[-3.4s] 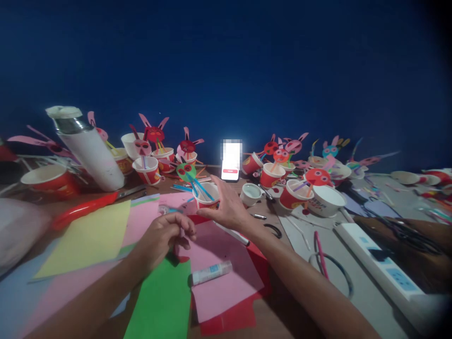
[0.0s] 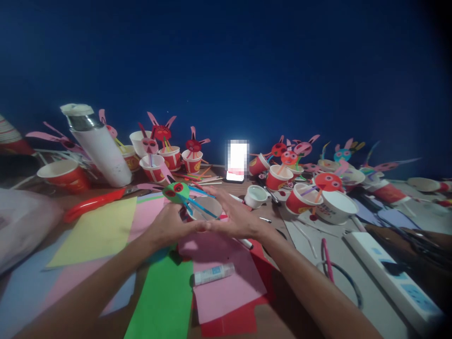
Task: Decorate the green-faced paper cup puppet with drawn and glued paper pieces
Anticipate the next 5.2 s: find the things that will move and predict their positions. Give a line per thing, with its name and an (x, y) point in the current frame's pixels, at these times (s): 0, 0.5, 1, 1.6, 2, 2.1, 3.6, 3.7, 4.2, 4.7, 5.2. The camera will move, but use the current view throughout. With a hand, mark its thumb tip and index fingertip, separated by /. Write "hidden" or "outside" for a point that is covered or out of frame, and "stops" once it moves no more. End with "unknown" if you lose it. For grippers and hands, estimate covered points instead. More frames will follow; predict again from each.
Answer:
left hand: (203, 222)/(198, 217) (211, 223)/(205, 220) (210, 222)/(204, 212) (209, 221)/(206, 201) (201, 225)/(203, 202) (196, 222)/(199, 207) (190, 218)/(200, 203) (190, 218)/(200, 202) (188, 217)/(199, 204) (185, 219)/(201, 209) (181, 221)/(200, 210)
right hand: (205, 227)/(202, 188) (202, 205)/(202, 194) (208, 200)/(205, 202) (215, 198)/(211, 199) (214, 199)/(211, 200) (214, 199)/(211, 200) (213, 199)/(214, 201) (213, 198)/(214, 201) (216, 201)/(214, 202) (216, 203)/(215, 205) (214, 204)/(212, 205)

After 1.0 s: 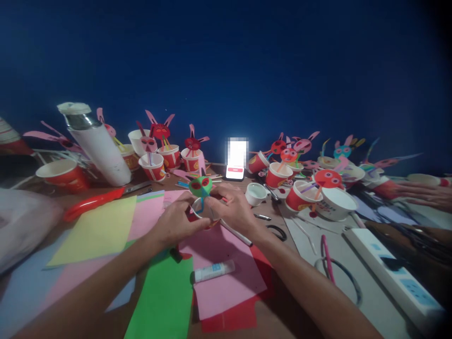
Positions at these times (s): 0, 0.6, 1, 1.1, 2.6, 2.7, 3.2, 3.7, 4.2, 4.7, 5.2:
left hand: (209, 219)/(204, 210) (208, 219)/(205, 199) (200, 223)/(203, 200) (195, 220)/(199, 205) (189, 216)/(200, 201) (190, 216)/(200, 200) (187, 215)/(198, 202) (185, 217)/(200, 207) (180, 219)/(199, 208) (193, 216)/(199, 209) (190, 214)/(195, 202)
right hand: (207, 198)/(204, 199) (214, 196)/(210, 197) (213, 197)/(211, 198) stops

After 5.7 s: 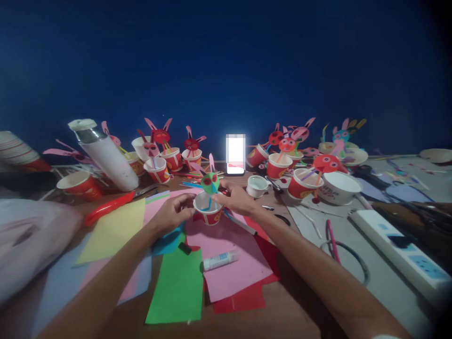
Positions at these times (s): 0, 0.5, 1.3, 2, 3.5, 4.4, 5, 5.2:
small pink paper cutout: hidden hidden hidden hidden hidden (185, 231) (187, 239) (187, 221)
left hand: (195, 210)/(200, 198) (191, 206)/(196, 197) (189, 216)/(194, 215) (191, 216)/(195, 214) (160, 199)/(174, 197) (170, 227)/(185, 221) (185, 236)/(184, 238) (184, 223)/(183, 226)
right hand: (213, 197)/(209, 190) (218, 206)/(209, 181) (216, 217)/(212, 204) (217, 217)/(208, 191) (240, 180)/(239, 179) (192, 237)/(196, 242) (192, 234)/(191, 234) (207, 212)/(207, 213)

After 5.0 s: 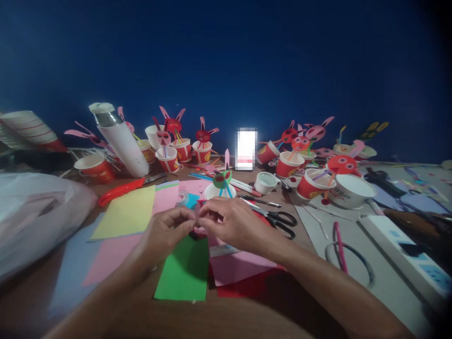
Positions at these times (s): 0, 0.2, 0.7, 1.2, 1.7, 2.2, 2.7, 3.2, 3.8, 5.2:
small pink paper cutout: (198, 224) (197, 208) (198, 205) (194, 209) (197, 208) (198, 209) (202, 223) (199, 215) (201, 218) (206, 204)
left hand: (196, 221)/(194, 223) (195, 210)/(193, 213) (198, 207)/(197, 208) (191, 206)/(189, 205) (194, 212)/(193, 210) (195, 214)/(194, 210) (200, 222)/(199, 215) (196, 216)/(193, 219) (201, 218)/(198, 216) (205, 204)/(201, 204)
right hand: (204, 220)/(202, 220) (222, 199)/(221, 200) (229, 198)/(227, 203) (197, 222)/(202, 221) (205, 215)/(201, 220) (205, 213)/(207, 218) (213, 225)/(211, 229) (210, 221)/(204, 215) (209, 218)/(207, 223) (224, 205)/(227, 188)

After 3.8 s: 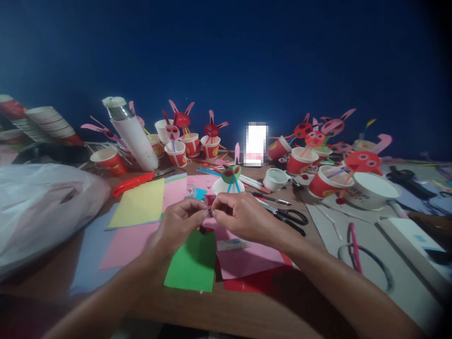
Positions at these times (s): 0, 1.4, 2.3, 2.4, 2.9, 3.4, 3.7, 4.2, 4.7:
small pink paper cutout: (210, 212) (213, 199) (213, 200) (213, 200) (213, 199) (214, 199) (213, 200) (212, 194) (213, 194)
left hand: (210, 212)/(207, 210) (213, 199)/(209, 198) (213, 199)/(209, 197) (214, 199)/(209, 197) (215, 197)/(209, 193) (215, 197)/(212, 196) (215, 198)/(212, 199) (208, 197)/(209, 192) (210, 195)/(209, 185)
right hand: (217, 213)/(215, 217) (232, 200)/(236, 184) (234, 201)/(236, 186) (233, 201)/(236, 185) (234, 200)/(235, 183) (235, 201)/(235, 183) (235, 201)/(233, 184) (235, 196)/(236, 180) (236, 194)/(239, 183)

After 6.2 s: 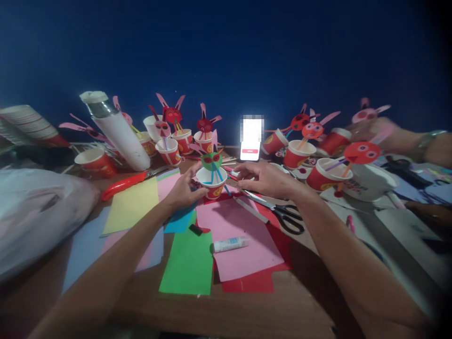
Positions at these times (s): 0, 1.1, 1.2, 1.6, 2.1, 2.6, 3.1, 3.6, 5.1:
white glue stick: (230, 245) (228, 252) (229, 255) (273, 185) (259, 199) (235, 246) (232, 244) (233, 243) (222, 229)
yellow-topped stack of paper sheets: (133, 206) (133, 206) (133, 206) (133, 206) (133, 206) (133, 206) (133, 199) (132, 196) (144, 203)
left hand: (207, 190)/(209, 168) (200, 237)/(204, 233) (198, 236)/(203, 233) (199, 232)/(201, 232) (188, 223)/(191, 223) (176, 236)/(179, 232) (168, 215)/(162, 196) (156, 203)/(157, 202) (217, 232)/(220, 227)
right hand: (239, 183)/(232, 173) (239, 256)/(235, 247) (241, 257)/(235, 247) (279, 194)/(276, 188) (268, 208)/(264, 196) (246, 248)/(237, 239) (242, 252)/(237, 241) (243, 251)/(238, 241) (267, 211)/(269, 212)

